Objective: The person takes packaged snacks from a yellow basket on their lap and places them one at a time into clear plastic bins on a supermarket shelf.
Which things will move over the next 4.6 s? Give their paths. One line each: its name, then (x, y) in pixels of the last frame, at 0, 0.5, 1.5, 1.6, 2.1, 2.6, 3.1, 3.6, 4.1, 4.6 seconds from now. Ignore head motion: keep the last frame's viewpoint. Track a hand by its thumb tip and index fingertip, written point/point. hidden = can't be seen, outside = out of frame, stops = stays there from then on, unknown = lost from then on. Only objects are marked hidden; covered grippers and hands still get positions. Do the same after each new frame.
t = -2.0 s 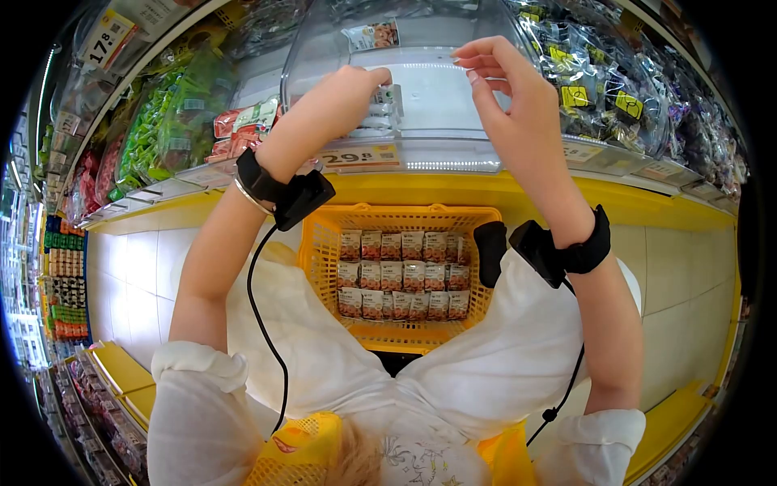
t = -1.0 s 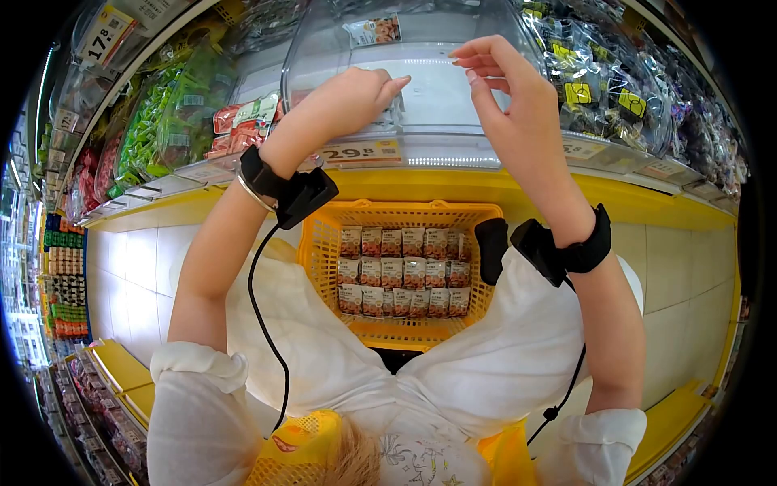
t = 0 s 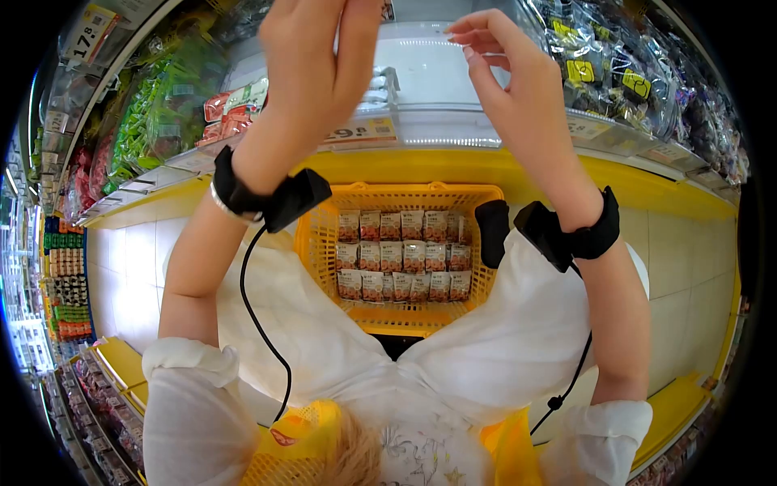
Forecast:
white and brown snack packet: hidden (393, 255) (482, 245) (426, 72) (378, 58) (392, 71) (389, 68) (388, 73) stops
left hand: (355, 41)/(358, 25) (406, 254)/(393, 256) (452, 246)/(441, 229) (389, 91)/(396, 80) (350, 50)/(361, 40) (395, 49)/(361, 70) (397, 44)/(367, 61) (391, 51)/(366, 68) stops
right hand: (476, 48)/(457, 28) (470, 54)/(456, 34) (493, 27)/(475, 5) (496, 29)/(479, 8) (489, 52)/(478, 26) (489, 62)/(476, 35) (485, 61)/(475, 32) (483, 63)/(472, 38) (480, 66)/(468, 41) (477, 69)/(467, 44)

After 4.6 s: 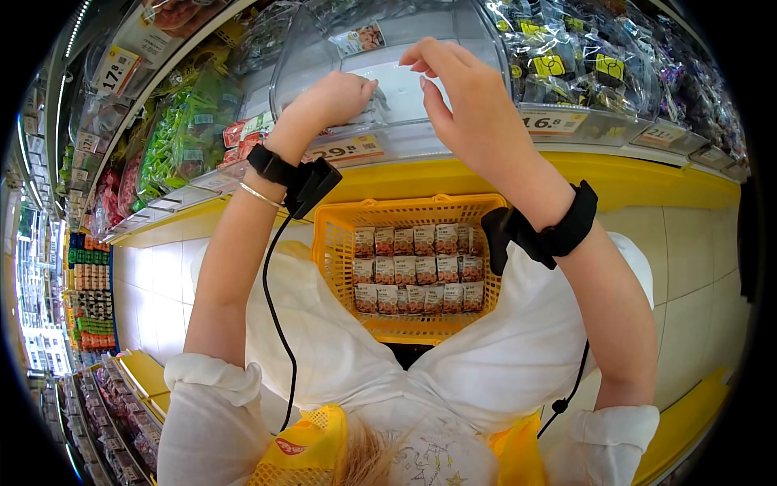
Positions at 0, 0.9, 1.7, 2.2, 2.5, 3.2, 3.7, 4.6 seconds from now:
white and brown snack packet: (374, 98) (346, 89) stops
white and brown snack packet: hidden hidden (401, 267) (462, 276) (422, 78) (376, 80) (380, 80) (372, 83)
left hand: (376, 78)/(361, 95) (362, 43)/(368, 23) (418, 270)/(397, 250) (447, 279)/(451, 272) (377, 85)/(408, 65) (371, 74)/(371, 73) (403, 80)/(395, 77) (390, 60)/(376, 62)
right hand: (431, 82)/(416, 62) (431, 82)/(412, 62) (431, 85)/(411, 67) (438, 78)/(417, 61) (468, 32)/(450, 6) (481, 53)/(464, 29) (472, 62)/(460, 38) (471, 62)/(459, 42)

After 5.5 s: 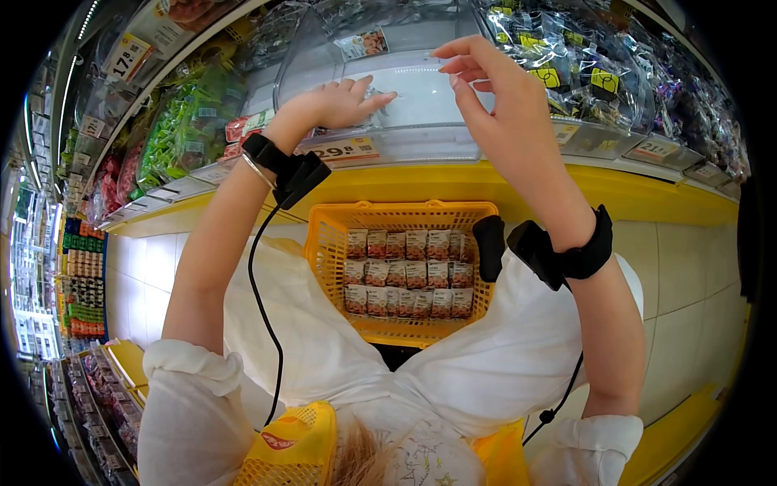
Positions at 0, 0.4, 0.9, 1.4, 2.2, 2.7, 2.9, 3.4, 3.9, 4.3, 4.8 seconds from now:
white and brown snack packet: (371, 94) (374, 94) (377, 94) (377, 94) (347, 83) stops
white and brown snack packet: hidden hidden hidden hidden hidden (377, 244) (412, 256) (306, 170) (371, 61) (354, 76) (352, 74)
left hand: (377, 92)/(370, 78) (379, 81)/(379, 77) (381, 74)/(373, 75) (378, 78)/(372, 79) (405, 245)/(414, 234) (385, 266)/(380, 246) (407, 263)/(409, 245) (290, 178)/(286, 164) (335, 253)/(344, 222) (332, 258)/(341, 229) (338, 255)/(348, 224)
right hand: (461, 76)/(450, 56) (455, 84)/(444, 65) (449, 85)/(439, 66) (450, 87)/(440, 68) (422, 80)/(404, 68) (412, 89)/(386, 74) (376, 122)/(360, 100) (316, 189)/(306, 155) (376, 63)/(368, 51) (348, 80)/(347, 79) (330, 62)/(343, 69)

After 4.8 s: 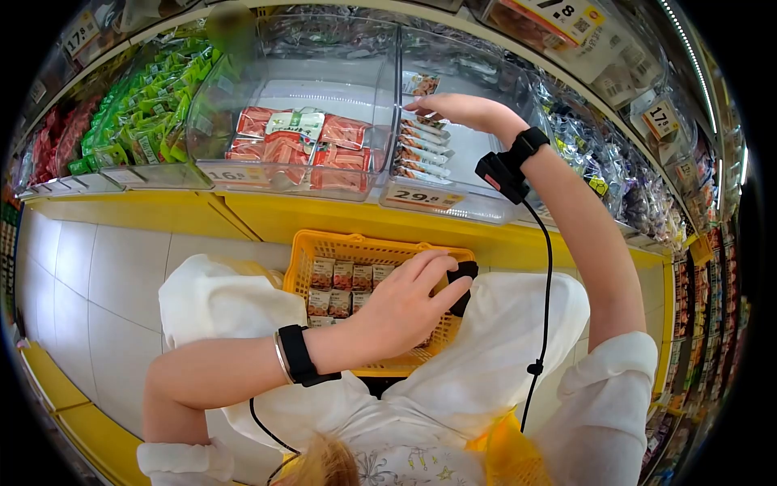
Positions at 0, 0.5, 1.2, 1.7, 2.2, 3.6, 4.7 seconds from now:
white and brown snack packet: hidden hidden (322, 301) (328, 301) (455, 283) (425, 111) (424, 113)
left hand: (431, 304)/(465, 279) (388, 303)/(401, 279) (333, 300)/(319, 278) (327, 302)/(326, 307) (437, 287)/(424, 277) (419, 248)/(412, 252) (414, 280)/(403, 286)
right hand: (416, 99)/(408, 106) (429, 103)/(421, 90) (544, 157)/(539, 136) (548, 160)/(547, 141) (513, 204)/(512, 181) (422, 108)/(410, 101) (451, 105)/(443, 81)

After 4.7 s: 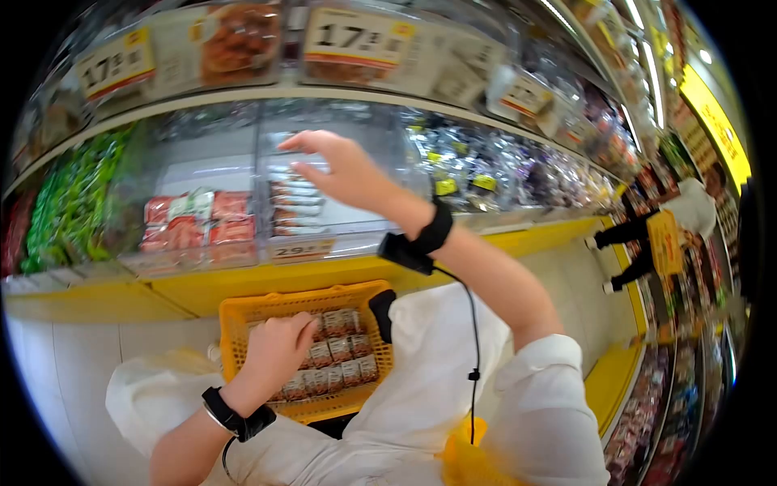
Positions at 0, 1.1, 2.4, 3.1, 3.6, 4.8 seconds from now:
white and brown snack packet: hidden (253, 366) (320, 130) (298, 156) (300, 161) hidden
left hand: (313, 323)/(306, 330) (264, 364)/(257, 360) (227, 237)/(235, 231) (297, 330)/(294, 327) (305, 330)/(300, 325) (270, 377)/(279, 363)
right hand: (297, 163)/(288, 143) (397, 193)/(393, 174) (323, 135)/(329, 135) (301, 159)/(290, 157) (285, 147)/(286, 155) (379, 199)/(372, 179)

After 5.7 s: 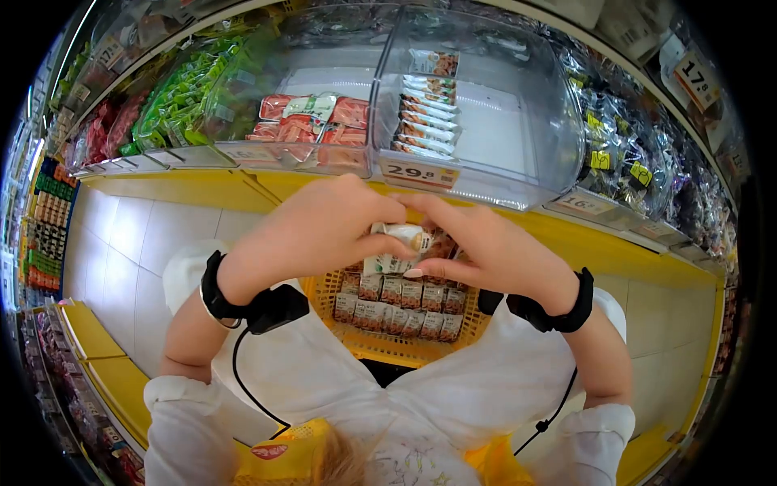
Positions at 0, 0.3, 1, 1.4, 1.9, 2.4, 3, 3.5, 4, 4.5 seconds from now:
white and brown snack packet: (410, 243) (389, 228) (447, 69) (439, 72) stops
left hand: (395, 249)/(387, 224) (362, 203)/(364, 203) (384, 266)/(395, 254) (395, 271)/(378, 262) (398, 277)/(388, 265) (398, 287)/(385, 274) (399, 289)/(381, 279) stops
right hand: (419, 267)/(406, 214) (404, 248)/(400, 209) (448, 76)/(445, 70) (416, 59)/(433, 65) (415, 55)/(432, 65) (420, 56)/(430, 65) (413, 63)/(432, 71) (419, 57)/(434, 65) (423, 52)/(431, 65) (422, 60)/(433, 71)

